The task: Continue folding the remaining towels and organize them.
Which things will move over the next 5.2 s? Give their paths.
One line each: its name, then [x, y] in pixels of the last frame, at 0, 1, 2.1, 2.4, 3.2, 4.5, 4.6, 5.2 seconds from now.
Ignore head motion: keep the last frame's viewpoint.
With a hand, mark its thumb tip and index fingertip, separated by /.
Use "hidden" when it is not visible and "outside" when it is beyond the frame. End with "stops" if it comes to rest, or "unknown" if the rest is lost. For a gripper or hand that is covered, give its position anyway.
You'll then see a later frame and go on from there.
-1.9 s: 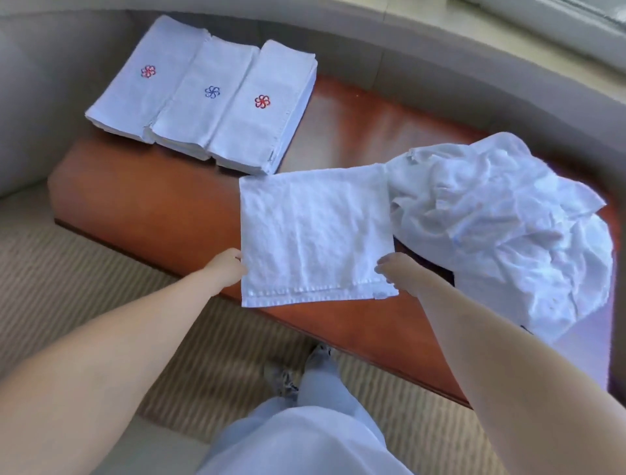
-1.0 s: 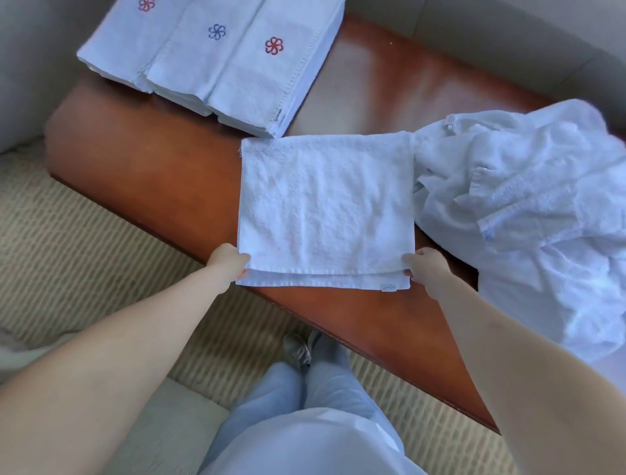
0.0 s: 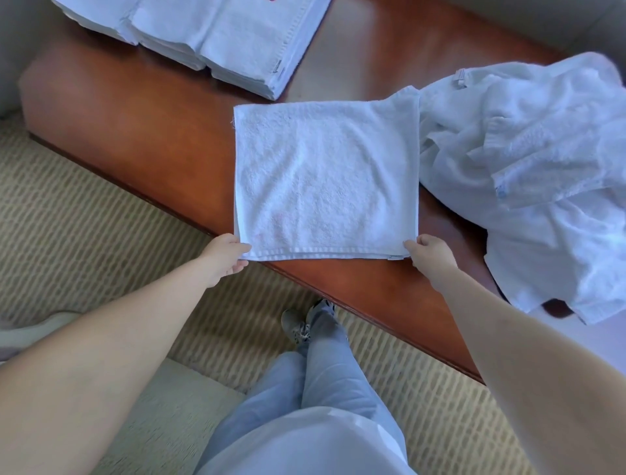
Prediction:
white towel with purple flower: [327, 179] [326, 140] [324, 197] [318, 274] [320, 241] [318, 207] stops
left hand: [247, 245]/[244, 245] [156, 102]/[169, 63] [206, 234]/[211, 231] [205, 290]/[208, 294] [223, 208]/[227, 218] [309, 214]/[307, 185] [304, 215]/[300, 184] [297, 207]/[290, 180]
right hand: [409, 244]/[417, 253] [524, 121]/[514, 87] [448, 252]/[445, 262] [433, 307]/[427, 300] [411, 205]/[410, 214] [330, 214]/[335, 188] [335, 215]/[341, 188] [370, 214]/[373, 188]

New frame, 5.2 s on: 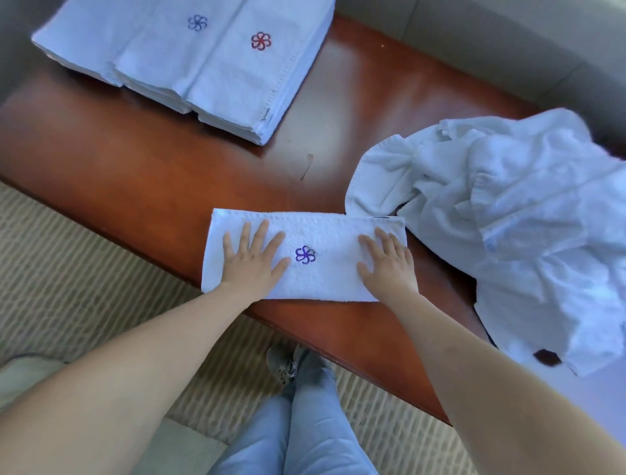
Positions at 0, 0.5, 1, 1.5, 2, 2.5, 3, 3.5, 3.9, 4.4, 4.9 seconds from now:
white towel with purple flower: [306, 256] [296, 239] [353, 271] [323, 239] [206, 187] outside outside outside outside outside [122, 6]
left hand: [285, 257]/[279, 228] [374, 241]/[394, 212] [392, 223]/[395, 222] [365, 179]/[387, 172] [132, 79]/[121, 79] outside outside outside outside outside outside
right hand: [361, 263]/[364, 236] [395, 282]/[416, 278] [403, 288]/[400, 285] [414, 239]/[413, 233] [272, 104]/[267, 90] outside outside outside outside outside outside

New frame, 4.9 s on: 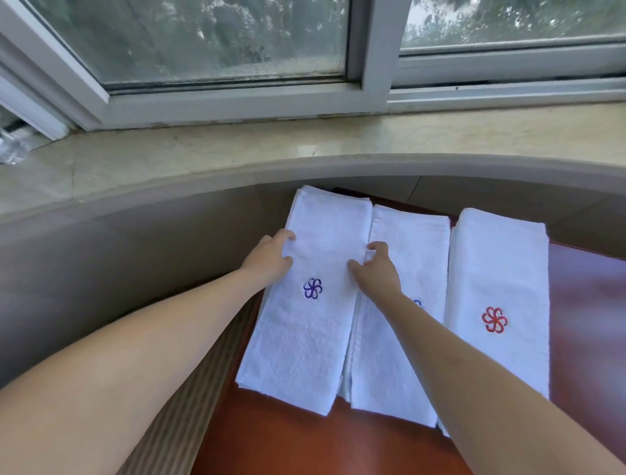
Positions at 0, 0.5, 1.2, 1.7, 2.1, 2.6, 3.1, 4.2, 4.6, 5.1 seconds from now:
white towel with purple flower: [311, 296] [313, 293] [318, 280] [319, 231] stops
left hand: [288, 255]/[292, 239] [288, 241]/[302, 234] [284, 307]/[301, 282] outside/[254, 437] outside outside outside outside outside outside
right hand: [355, 261]/[369, 247] [360, 245]/[359, 250] [333, 311]/[329, 285] outside/[309, 450] outside outside unknown

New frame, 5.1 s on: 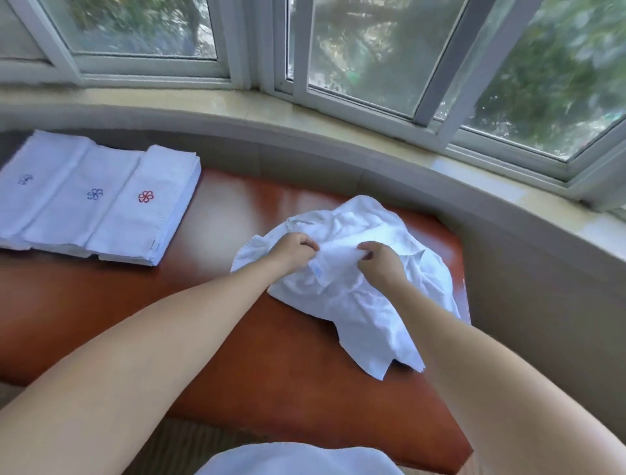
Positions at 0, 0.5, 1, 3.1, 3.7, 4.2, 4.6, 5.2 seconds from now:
white towel with blue flower: [340, 257] [270, 257] [184, 297] [217, 343] [216, 345] [223, 311] [222, 318] [217, 307]
left hand: [310, 253]/[319, 252] [233, 225]/[229, 224] [87, 311]/[77, 317] [153, 346]/[156, 355] [154, 369]/[158, 377] [165, 344]/[172, 349] [163, 364]/[175, 366] [119, 313]/[124, 314]
right hand: [369, 263]/[358, 248] [335, 277]/[324, 278] [284, 310]/[267, 287] [265, 344]/[263, 342] [249, 320]/[250, 319] [234, 279]/[227, 245] [267, 305]/[271, 304] [258, 255]/[263, 258]

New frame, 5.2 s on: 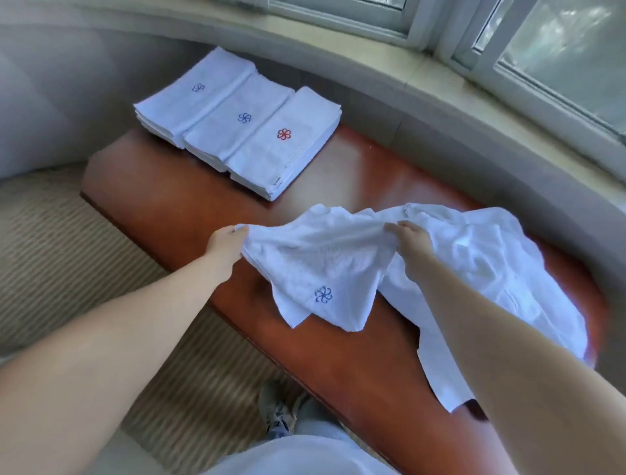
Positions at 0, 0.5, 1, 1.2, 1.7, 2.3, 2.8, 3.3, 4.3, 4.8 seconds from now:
white towel with blue flower: [321, 262] [335, 202] [346, 236] [341, 227] [333, 226] [320, 249] [305, 302] [307, 278] stops
left hand: [246, 230]/[249, 233] [218, 119]/[221, 120] [227, 128]/[226, 117] [225, 129]/[229, 121] [219, 132]/[225, 118] [208, 201]/[215, 196] [230, 189]/[233, 191] [248, 296]/[246, 281] [229, 315]/[222, 316] [229, 319]/[226, 315]
right hand: [387, 231]/[393, 235] [481, 192]/[495, 160] [491, 212]/[497, 189] [492, 207]/[499, 193] [499, 202]/[493, 191] [460, 263]/[454, 257] [451, 240]/[441, 232] [364, 325]/[366, 315] [365, 351]/[368, 351] [365, 349]/[367, 342]

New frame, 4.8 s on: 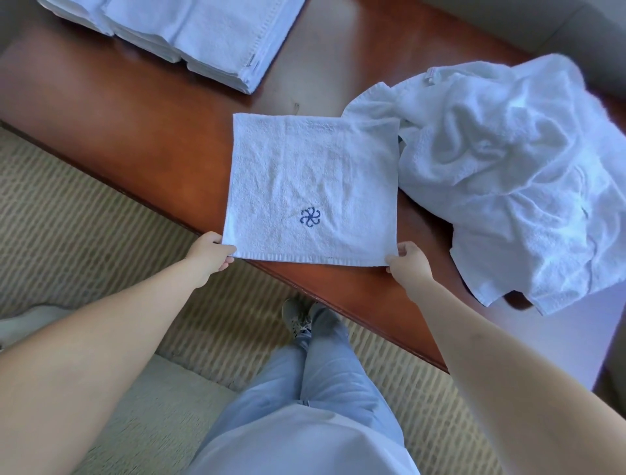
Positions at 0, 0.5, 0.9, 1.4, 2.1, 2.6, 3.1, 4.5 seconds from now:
white towel with blue flower: [313, 190] [314, 147] [317, 181] [314, 204] [317, 198] [314, 206] stops
left hand: [230, 249]/[226, 245] [202, 166]/[213, 148] [138, 155]/[136, 159] [209, 129]/[211, 123] [234, 210]/[239, 207] [233, 229]/[241, 226] [260, 212]/[258, 200] [332, 201]/[338, 183]
right hand: [392, 258]/[392, 251] [435, 172]/[425, 150] [480, 177]/[488, 178] [448, 138]/[432, 146] [402, 225]/[393, 220] [392, 238]/[390, 241] [373, 226]/[372, 214] [392, 228]/[408, 211]

